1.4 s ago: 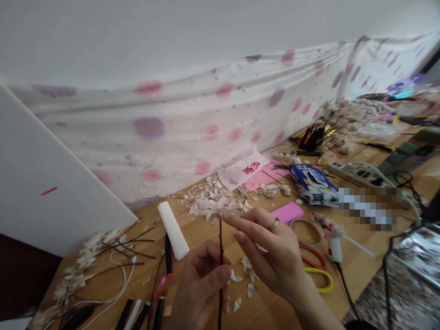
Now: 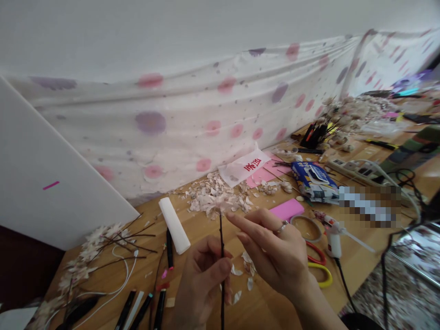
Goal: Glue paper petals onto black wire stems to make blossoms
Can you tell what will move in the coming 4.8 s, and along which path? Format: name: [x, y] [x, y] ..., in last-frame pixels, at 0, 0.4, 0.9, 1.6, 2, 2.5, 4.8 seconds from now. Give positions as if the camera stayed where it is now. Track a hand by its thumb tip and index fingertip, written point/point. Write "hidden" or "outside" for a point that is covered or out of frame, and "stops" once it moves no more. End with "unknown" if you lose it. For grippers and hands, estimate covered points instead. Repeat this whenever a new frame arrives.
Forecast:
black wire stem with paper blossom: [223, 253] [226, 254] [224, 254] [224, 253] [225, 252] [214, 243] [253, 263]
left hand: [227, 259]/[221, 260] [234, 266]/[225, 262] [230, 263]/[224, 260] [231, 261]/[225, 262] [234, 252]/[224, 257] [217, 234]/[210, 242] [264, 256]/[256, 259]
right hand: [241, 231]/[226, 217] [240, 229]/[224, 211] [245, 229]/[229, 213] [248, 234]/[231, 218] [249, 233]/[263, 241] [264, 240]/[277, 250] unknown

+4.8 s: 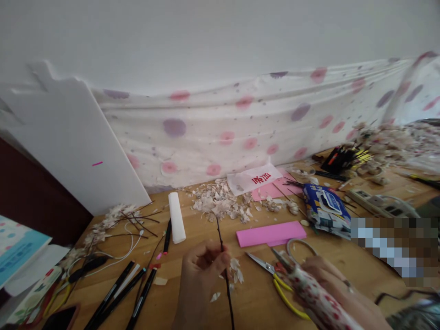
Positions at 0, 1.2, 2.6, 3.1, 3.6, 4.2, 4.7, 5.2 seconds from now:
black wire stem with paper blossom: [223, 255] [233, 257] [225, 255] [182, 259] [174, 236] [165, 232] [165, 233] [178, 245]
white floral hot glue gun: hidden [278, 270] [261, 245] [338, 258] [339, 263] stops
small pale paper petal: hidden hidden hidden hidden hidden hidden [247, 270] [235, 262]
left hand: [232, 250]/[229, 254] [243, 261]/[239, 263] [231, 251]/[231, 253] [186, 237]/[181, 236] [181, 218]/[176, 217] [174, 219]/[169, 220] [174, 221]/[170, 223] [189, 230]/[184, 232]

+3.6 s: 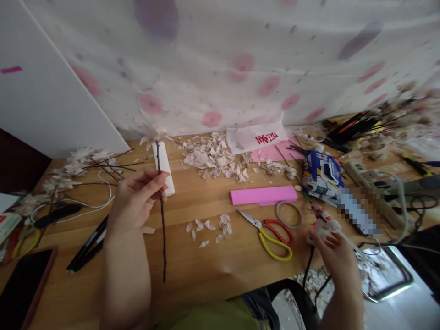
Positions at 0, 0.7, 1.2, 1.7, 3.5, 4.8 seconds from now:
black wire stem with paper blossom: [162, 200] [147, 197] [147, 198] [169, 215] [216, 219] [222, 225]
small pale paper petal: hidden hidden [238, 226] [231, 222] [233, 177] [249, 176]
left hand: [172, 178]/[164, 175] [161, 181]/[153, 180] [161, 184]/[156, 184] [185, 197]/[178, 198] [237, 235]/[217, 237] [245, 244]/[219, 240]
right hand: [313, 231]/[321, 238] [229, 226]/[231, 227] [238, 220]/[239, 222] [234, 220]/[235, 218] [252, 191]/[238, 192] [255, 182]/[273, 169]

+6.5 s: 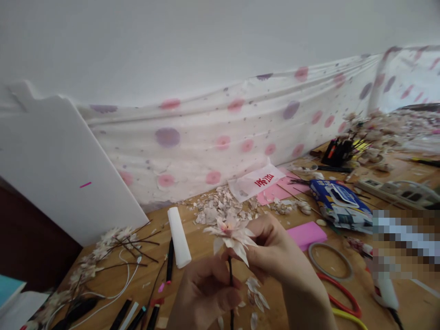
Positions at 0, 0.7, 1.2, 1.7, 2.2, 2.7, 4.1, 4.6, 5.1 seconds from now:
black wire stem with paper blossom: [230, 268] [230, 270] [227, 266] [222, 269] [222, 272] [224, 274] [227, 274] [208, 278] [203, 277]
left hand: [243, 295]/[235, 294] [244, 299]/[236, 298] [238, 277]/[230, 294] [226, 291]/[225, 292] [224, 290]/[231, 290] [224, 283]/[236, 289] [224, 297]/outside [210, 275]/[221, 290] [201, 279]/[213, 277]
right hand: [221, 255]/[241, 277] [218, 260]/[237, 274] [212, 243]/[244, 266] [207, 240]/[232, 254] [214, 235]/[218, 260] [218, 238]/[218, 269] [235, 252]/[225, 276] [201, 257]/[199, 280] [202, 255]/[197, 290]

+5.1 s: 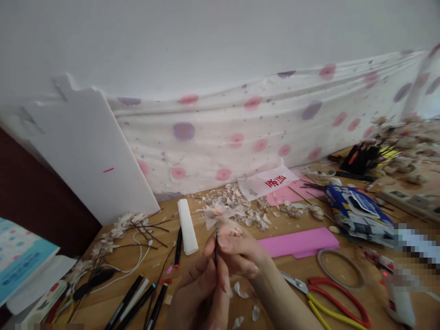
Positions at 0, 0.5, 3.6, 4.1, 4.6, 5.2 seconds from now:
black wire stem with paper blossom: [217, 258] [209, 248] outside outside outside outside
white floral hot glue gun: [395, 282] hidden [394, 280] [391, 321] hidden hidden
left hand: [215, 260]/[224, 260] [211, 242]/[223, 255] outside outside/[235, 311] outside outside
right hand: [218, 238]/[211, 269] [212, 219]/[209, 234] [361, 262]/[381, 285] unknown

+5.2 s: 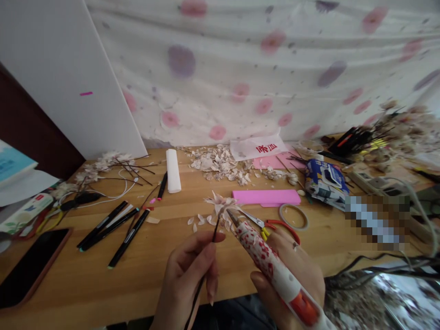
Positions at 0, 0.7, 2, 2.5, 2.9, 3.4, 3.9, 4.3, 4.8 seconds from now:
black wire stem with paper blossom: [208, 257] [207, 257] [158, 246] [155, 244] [158, 239] [141, 241] [138, 239] [144, 239] [149, 240]
white floral hot glue gun: [276, 270] [267, 262] [314, 218] [316, 220] [293, 217] stops
left hand: [214, 242]/[221, 238] [215, 242]/[221, 237] [169, 218]/[172, 217] [167, 216]/[170, 214] [167, 213]/[171, 212] [152, 219]/[155, 224] [149, 219]/[153, 221] [154, 219]/[157, 220] [159, 221]/[162, 220]
right hand: [251, 270]/[263, 271] [246, 268]/[257, 270] [306, 223]/[309, 234] [315, 226]/[320, 232] [316, 249]/[331, 262] [191, 217]/[193, 216] [206, 210]/[210, 207] [202, 213]/[205, 212] [217, 242]/[213, 230]

